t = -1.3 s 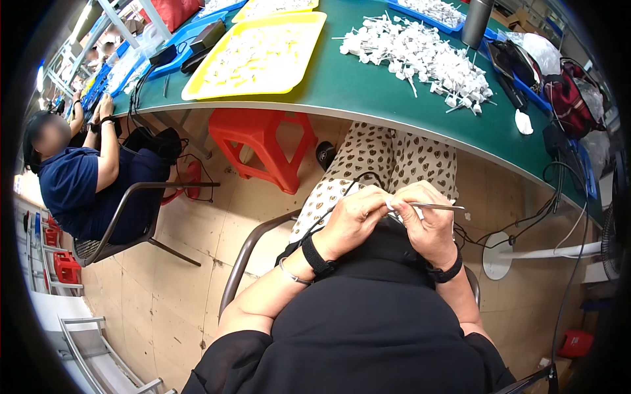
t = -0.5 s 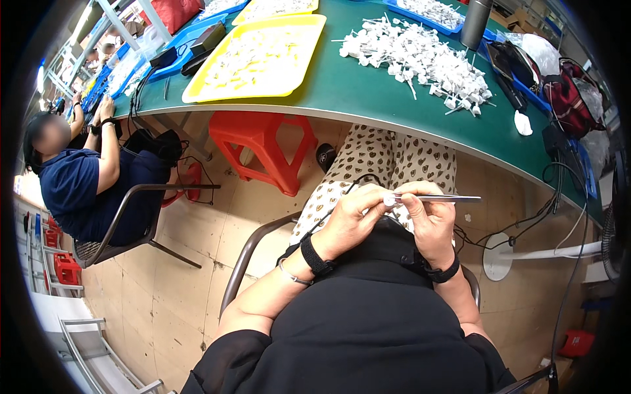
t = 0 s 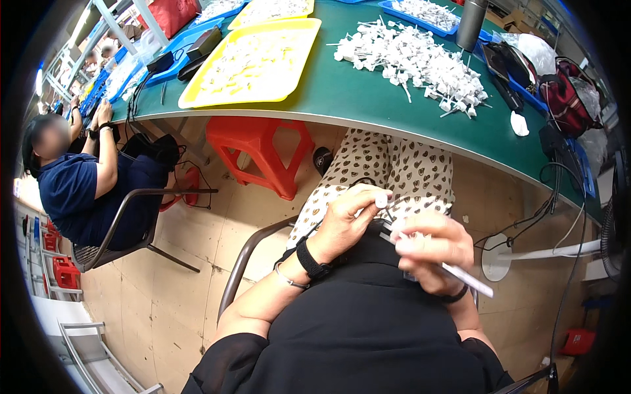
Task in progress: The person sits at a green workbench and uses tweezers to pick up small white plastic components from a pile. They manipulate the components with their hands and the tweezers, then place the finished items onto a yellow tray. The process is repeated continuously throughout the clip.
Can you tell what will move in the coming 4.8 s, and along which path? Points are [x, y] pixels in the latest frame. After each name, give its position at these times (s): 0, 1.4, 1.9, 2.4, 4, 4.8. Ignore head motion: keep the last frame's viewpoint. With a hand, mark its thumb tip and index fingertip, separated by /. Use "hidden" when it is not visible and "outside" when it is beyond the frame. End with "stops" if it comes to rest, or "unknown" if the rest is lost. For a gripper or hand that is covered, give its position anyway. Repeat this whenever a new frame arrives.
metal tweezers: [441, 264] [440, 368] [506, 208] [505, 203] [435, 198] [432, 203]
small white plastic component: [382, 200] [363, 178] hidden hidden hidden hidden
left hand: [382, 204]/[389, 194] [367, 202]/[379, 186] [265, 62]/[255, 48] [389, 78]/[395, 72] [381, 201]/[376, 198] [383, 203]/[378, 200]
right hand: [394, 262]/[398, 247] outside [501, 210]/[477, 174] [482, 202]/[476, 177] [402, 197]/[400, 188] [397, 199]/[394, 195]

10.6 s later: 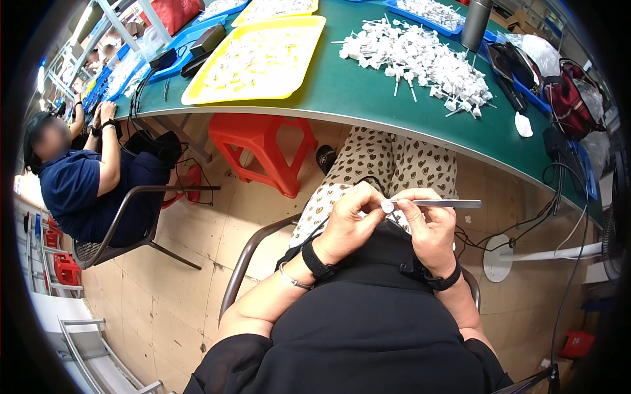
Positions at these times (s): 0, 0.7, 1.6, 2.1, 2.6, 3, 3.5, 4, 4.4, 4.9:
metal tweezers: [438, 203] [431, 213] [440, 198] [439, 198] [433, 205] [444, 198] [444, 197] [454, 194] [454, 194] [446, 205]
small white plastic component: [387, 206] [385, 207] [384, 201] [382, 203] [382, 198] [374, 177] hidden hidden hidden hidden
small white plastic component: hidden hidden hidden hidden hidden hidden hidden hidden [384, 164] [391, 195]
left hand: [384, 208]/[383, 206] [382, 212]/[382, 209] [385, 203]/[385, 201] [385, 203]/[385, 196] [384, 204]/[382, 198] [376, 178]/[372, 171] [366, 65]/[352, 55] [395, 75]/[389, 74] [383, 172]/[390, 164] [390, 202]/[394, 195]
right hand: [399, 202]/[397, 199] [391, 209]/[393, 204] [405, 197]/[403, 192] [404, 197]/[402, 193] [395, 202]/[396, 195] [410, 194]/[410, 186] [410, 193]/[410, 183] [428, 189]/[425, 181] [429, 189]/[425, 178] [411, 199]/[410, 190]

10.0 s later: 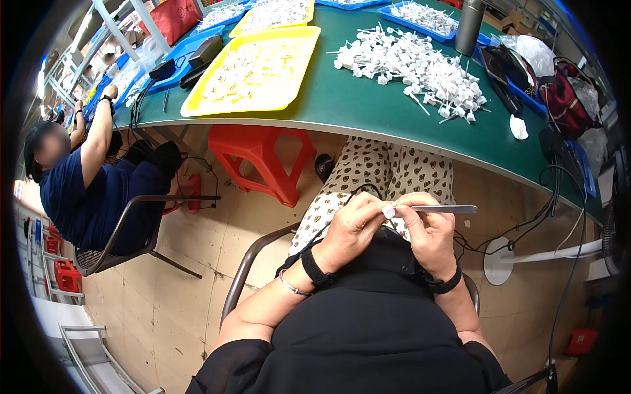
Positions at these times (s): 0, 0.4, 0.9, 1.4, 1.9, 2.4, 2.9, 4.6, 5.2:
metal tweezers: [436, 209] [441, 209] [438, 211] [438, 212] [432, 219] [443, 200] [452, 197] [440, 209] [438, 213]
small white plastic component: [388, 212] [387, 209] [388, 210] [389, 211] [387, 212] [381, 201] hidden hidden hidden
left hand: [385, 216]/[392, 206] [386, 215]/[392, 205] [385, 214]/[393, 204] [385, 216]/[395, 205] [385, 217]/[393, 206] [380, 203]/[389, 195] [288, 66]/[272, 49] [386, 211]/[390, 204] [386, 214]/[390, 205]
right hand: [399, 206]/[398, 205] [401, 208]/[401, 201] [398, 208]/[399, 202] [397, 209]/[399, 206] [392, 212]/[394, 208] [417, 198]/[413, 190] [421, 194]/[419, 186] [403, 204]/[402, 200] [400, 205]/[401, 201]

